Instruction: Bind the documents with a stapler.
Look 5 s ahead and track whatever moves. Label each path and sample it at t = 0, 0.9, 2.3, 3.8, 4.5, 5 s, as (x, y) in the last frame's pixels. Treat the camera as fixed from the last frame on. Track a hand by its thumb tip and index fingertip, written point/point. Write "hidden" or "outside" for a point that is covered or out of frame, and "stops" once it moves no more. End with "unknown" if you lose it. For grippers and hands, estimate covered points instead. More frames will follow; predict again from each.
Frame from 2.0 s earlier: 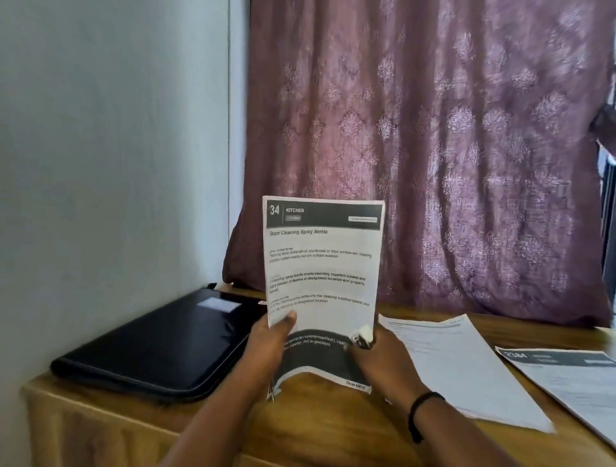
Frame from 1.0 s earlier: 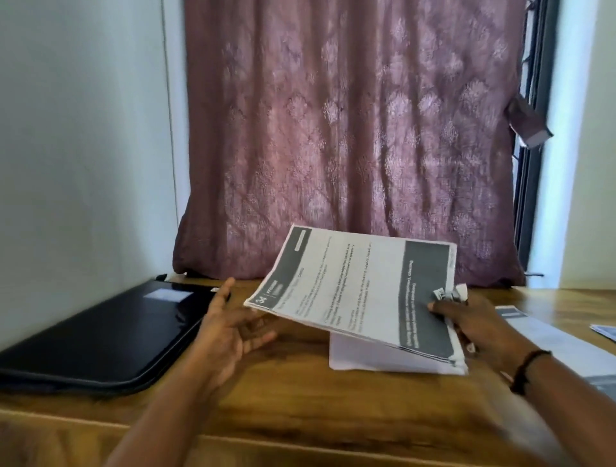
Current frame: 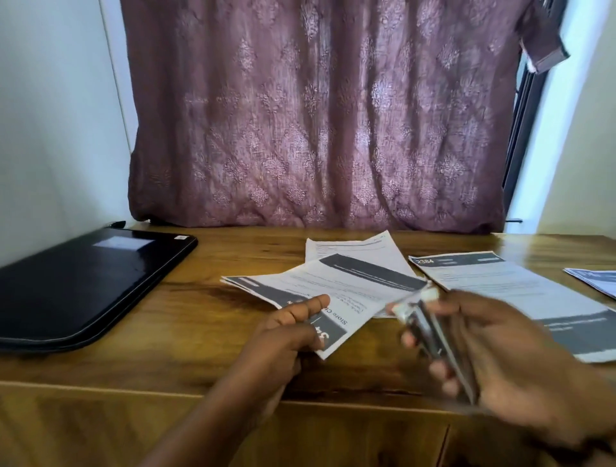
printed document numbered 34: (327, 294) (320, 288) (311, 317) (211, 295) hidden hidden
small metal stapler: (438, 342) (367, 367) (448, 317) (317, 299) outside outside
left hand: (330, 345)/(341, 304) (355, 343)/(350, 289) (204, 306)/(204, 274) (295, 309)/(277, 286) outside outside
right hand: (438, 333)/(393, 327) (342, 353)/(332, 350) (403, 282)/(416, 312) (301, 309)/(302, 283) outside outside

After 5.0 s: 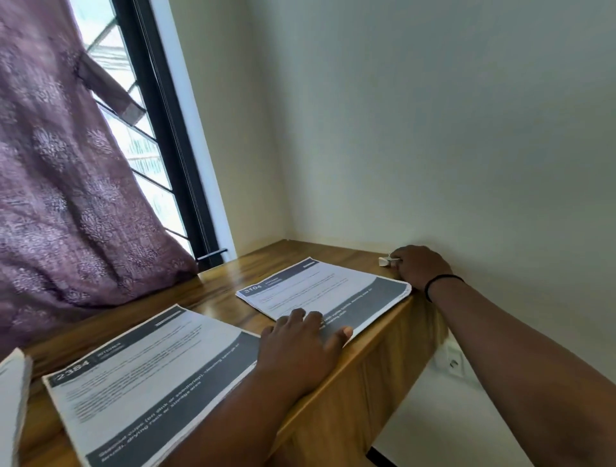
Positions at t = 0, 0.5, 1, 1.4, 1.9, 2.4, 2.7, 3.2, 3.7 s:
plain white text document: (12, 404) (12, 404) (12, 404) (12, 404) outside outside outside stops
printed document numbered 2384: (149, 385) (152, 373) (175, 358) (185, 345) (189, 349) stops
left hand: (349, 327)/(323, 311) (277, 378)/(223, 344) (213, 406)/(166, 375) (134, 416)/(104, 358) outside outside unknown
right hand: (395, 261)/(388, 258) (259, 367)/(276, 327) (299, 327)/(296, 314) (112, 413)/(125, 375) outside outside outside unknown

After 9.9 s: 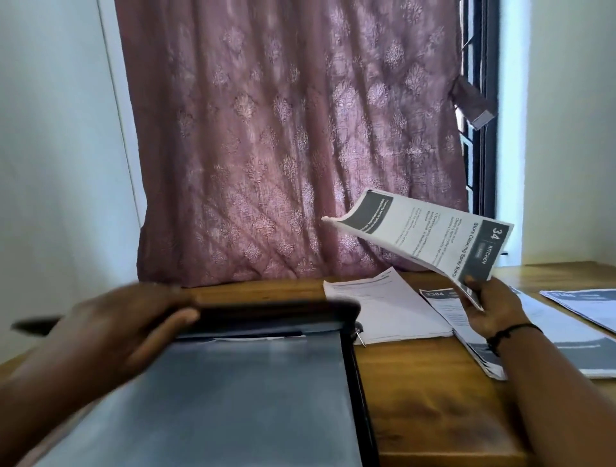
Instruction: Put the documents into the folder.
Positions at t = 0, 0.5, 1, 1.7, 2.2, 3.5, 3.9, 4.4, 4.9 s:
printed document numbered 34: (428, 233) (444, 210) (388, 265) (325, 274) (338, 293) hidden hidden hidden hidden
black zip folder: hidden (252, 333) (254, 343) (243, 344) (241, 359) hidden hidden hidden hidden
right hand: (467, 268)/(474, 277) (468, 265)/(466, 254) (441, 299)/(434, 283) (391, 310)/(381, 293) (398, 306)/(386, 288) unknown

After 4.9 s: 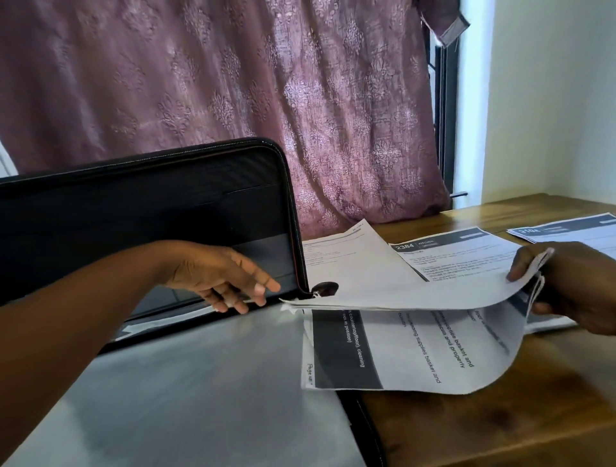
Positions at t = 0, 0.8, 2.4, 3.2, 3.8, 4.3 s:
printed document numbered 34: hidden hidden hidden (388, 278) (384, 337) (375, 332)

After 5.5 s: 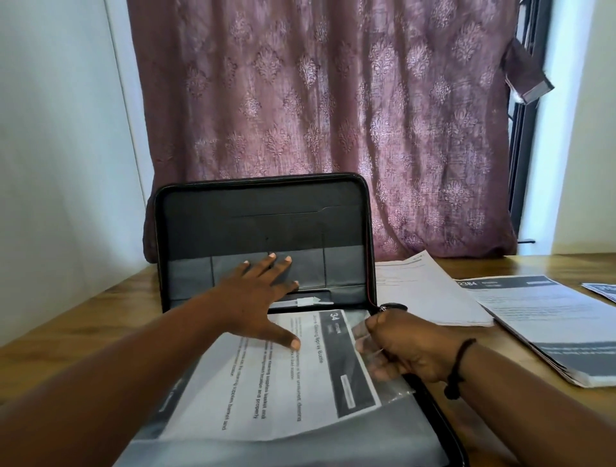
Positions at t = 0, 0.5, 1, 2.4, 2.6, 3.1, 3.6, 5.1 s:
printed document numbered 34: (269, 380) (244, 381) (258, 262) (269, 277) stops
black zip folder: (269, 313) (270, 318) (278, 319) stops
plain white text document: (424, 292) (424, 292) (424, 292) (409, 288) (414, 288) (420, 266) (378, 215) (394, 261)
left hand: (297, 342)/(302, 275) (175, 281)/(175, 247) (187, 276)/(187, 310) (354, 301)/(339, 277) (354, 300)/(339, 277) (355, 297)/(341, 273) (308, 229)/(318, 246) (353, 284)/(329, 288)
right hand: (365, 350)/(351, 344) (381, 348)/(367, 347) (363, 218)/(352, 220) (441, 286)/(457, 285) (440, 285)/(454, 283) (454, 266)/(460, 269) (387, 254)/(384, 241) (440, 278)/(431, 266)

